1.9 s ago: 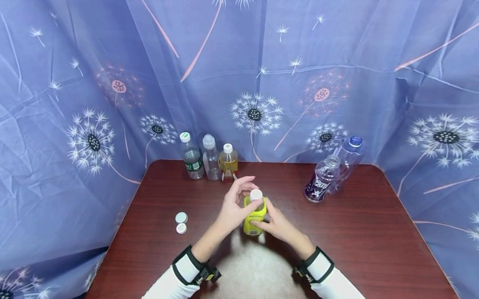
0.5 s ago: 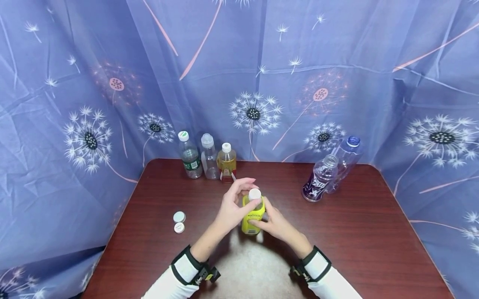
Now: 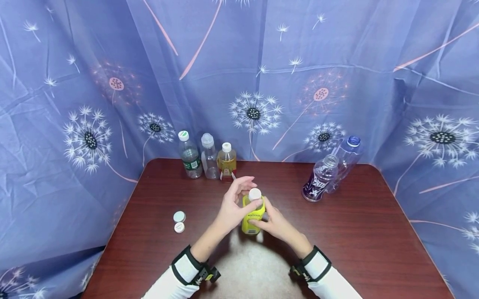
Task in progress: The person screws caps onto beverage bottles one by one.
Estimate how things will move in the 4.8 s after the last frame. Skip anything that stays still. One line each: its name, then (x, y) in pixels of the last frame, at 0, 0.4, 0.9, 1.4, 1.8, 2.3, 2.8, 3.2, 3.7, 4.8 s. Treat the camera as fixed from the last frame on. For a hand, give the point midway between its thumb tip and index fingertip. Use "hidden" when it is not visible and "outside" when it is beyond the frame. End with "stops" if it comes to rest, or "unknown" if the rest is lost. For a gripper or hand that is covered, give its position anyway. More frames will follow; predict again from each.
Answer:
yellow-labeled bottle: (253, 214) (253, 214) (253, 214) (253, 214) (253, 214) (253, 214) (253, 214) (253, 214) (253, 214) (212, 192)
small white bottle cap: (255, 194) (254, 194) (254, 194) (254, 194) (254, 195) (254, 194) (255, 195) (255, 195) (254, 195) (207, 172)
left hand: (259, 190) (259, 190) (259, 190) (257, 189) (257, 190) (254, 194) (255, 194) (253, 204) (252, 206) (210, 185)
right hand: (254, 211) (254, 211) (254, 211) (254, 211) (254, 211) (254, 211) (254, 210) (254, 210) (256, 214) (273, 222)

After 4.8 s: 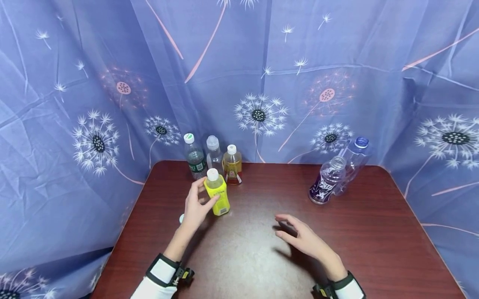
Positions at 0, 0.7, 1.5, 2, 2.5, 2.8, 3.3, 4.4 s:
yellow-labeled bottle: (217, 194) (205, 179) (205, 172) stops
small white bottle cap: (213, 174) (199, 158) (199, 151) stops
left hand: (215, 187) (203, 172) (201, 165) (208, 180) (241, 216) (246, 222) stops
right hand: (279, 225) (286, 224) (288, 222) (287, 222) (286, 224) (287, 225) (321, 200) (328, 186)

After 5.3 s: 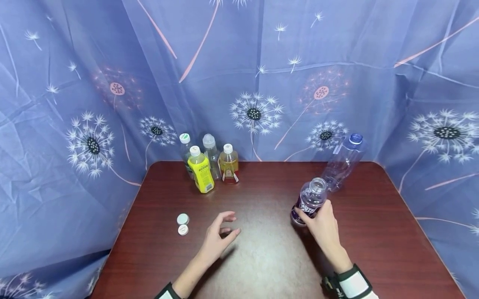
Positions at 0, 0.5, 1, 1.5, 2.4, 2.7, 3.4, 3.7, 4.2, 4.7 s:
clear bottle with purple label: (308, 203) (298, 212) (275, 216) (262, 214) stops
wide bluish-white bottle cap: (183, 218) (183, 218) (183, 218) (183, 218) (183, 218) (183, 218) (183, 218) (182, 219) (192, 211) (243, 189)
left hand: (240, 222) (239, 222) (240, 224) (240, 226) (236, 227) (232, 226) (194, 213) (187, 218) (198, 210) (246, 190)
right hand: (311, 206) (300, 216) (277, 218) (264, 218) (262, 213) stops

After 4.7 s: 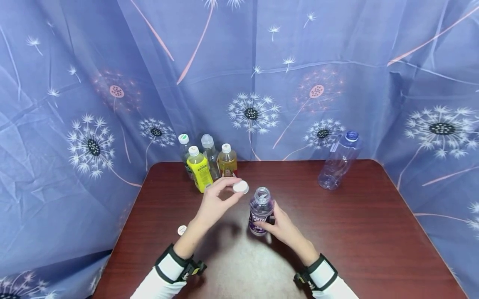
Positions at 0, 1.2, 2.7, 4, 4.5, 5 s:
wide bluish-white bottle cap: (240, 187) (263, 192) stops
left hand: (243, 189) (267, 191) stops

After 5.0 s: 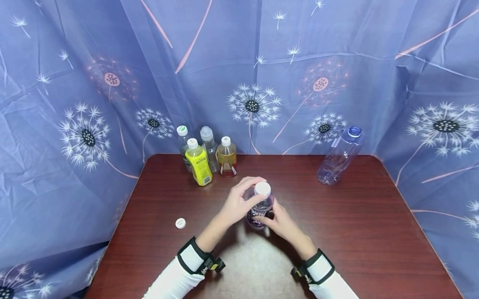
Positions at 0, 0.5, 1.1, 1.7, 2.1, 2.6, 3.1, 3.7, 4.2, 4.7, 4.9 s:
clear bottle with purple label: (260, 208) (260, 209) (260, 209) (261, 209) (259, 207) (237, 188) (224, 177) (219, 169) stops
wide bluish-white bottle cap: (263, 189) (263, 189) (263, 190) (262, 190) (260, 188) (234, 168) (221, 157) (215, 149) stops
left hand: (268, 189) (267, 189) (266, 190) (264, 198) (261, 196) (237, 178) (223, 169) (216, 163) (214, 165) (239, 197) (252, 215)
right hand: (261, 206) (261, 205) (261, 205) (263, 205) (264, 208) (275, 209) (277, 208) (279, 210) stops

